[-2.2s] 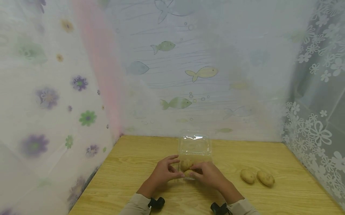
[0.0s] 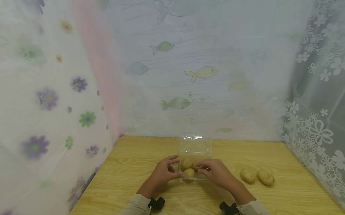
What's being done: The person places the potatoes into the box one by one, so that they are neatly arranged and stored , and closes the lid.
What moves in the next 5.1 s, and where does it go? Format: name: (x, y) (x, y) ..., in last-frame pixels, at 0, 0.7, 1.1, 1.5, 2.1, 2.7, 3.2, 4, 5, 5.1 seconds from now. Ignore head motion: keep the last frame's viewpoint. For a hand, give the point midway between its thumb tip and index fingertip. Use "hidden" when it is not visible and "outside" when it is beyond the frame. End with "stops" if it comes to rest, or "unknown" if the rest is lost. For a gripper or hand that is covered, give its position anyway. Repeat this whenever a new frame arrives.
oval yellow potato: (248, 176) (248, 176) (248, 176) (248, 176) (248, 176) (249, 175) (249, 175) (250, 175) (244, 166) (242, 164)
right hand: (195, 169) (213, 165) (224, 164) (233, 164) (242, 171) (244, 177) (246, 177) (246, 175) (238, 165) (236, 163)

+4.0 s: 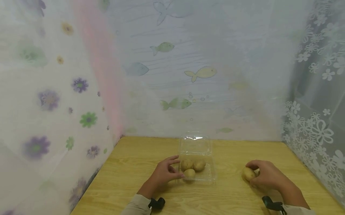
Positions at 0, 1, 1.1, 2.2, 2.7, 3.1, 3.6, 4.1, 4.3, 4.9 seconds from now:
oval yellow potato: (249, 174) (243, 166) (240, 164) (220, 159) (215, 161) (210, 162) (208, 164) (207, 166) stops
right hand: (246, 175) (237, 165) (235, 163) (216, 160) (210, 161) (207, 162) (205, 164) stops

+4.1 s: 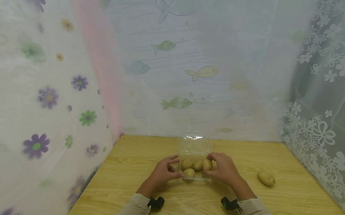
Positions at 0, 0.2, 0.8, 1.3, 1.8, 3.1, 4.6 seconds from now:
right hand: (204, 165) (204, 166) (204, 166) (203, 166) (203, 166) (203, 164) (246, 167)

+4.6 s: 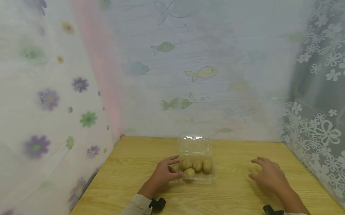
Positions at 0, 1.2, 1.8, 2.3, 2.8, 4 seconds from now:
long yellow potato: hidden (265, 177) (262, 170) (254, 165) (246, 160) (221, 160)
right hand: (247, 167) (258, 176) (256, 169) (248, 163) (239, 160) (217, 160)

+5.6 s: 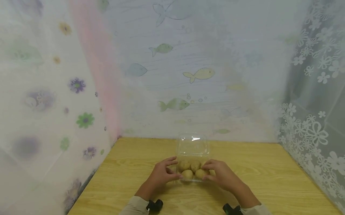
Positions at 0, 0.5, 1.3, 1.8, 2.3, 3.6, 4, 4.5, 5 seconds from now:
left hand: (179, 168) (179, 168) (179, 168) (179, 169) (179, 168) (172, 142) (174, 142) (175, 142) (173, 144)
right hand: (199, 174) (200, 174) (200, 174) (201, 173) (201, 172) (207, 147) (206, 146) (207, 146) (211, 147)

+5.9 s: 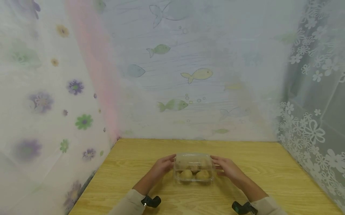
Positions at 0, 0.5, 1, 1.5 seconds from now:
left hand: (173, 158) (174, 164) (175, 179) (175, 180)
right hand: (210, 157) (210, 164) (211, 182) (211, 183)

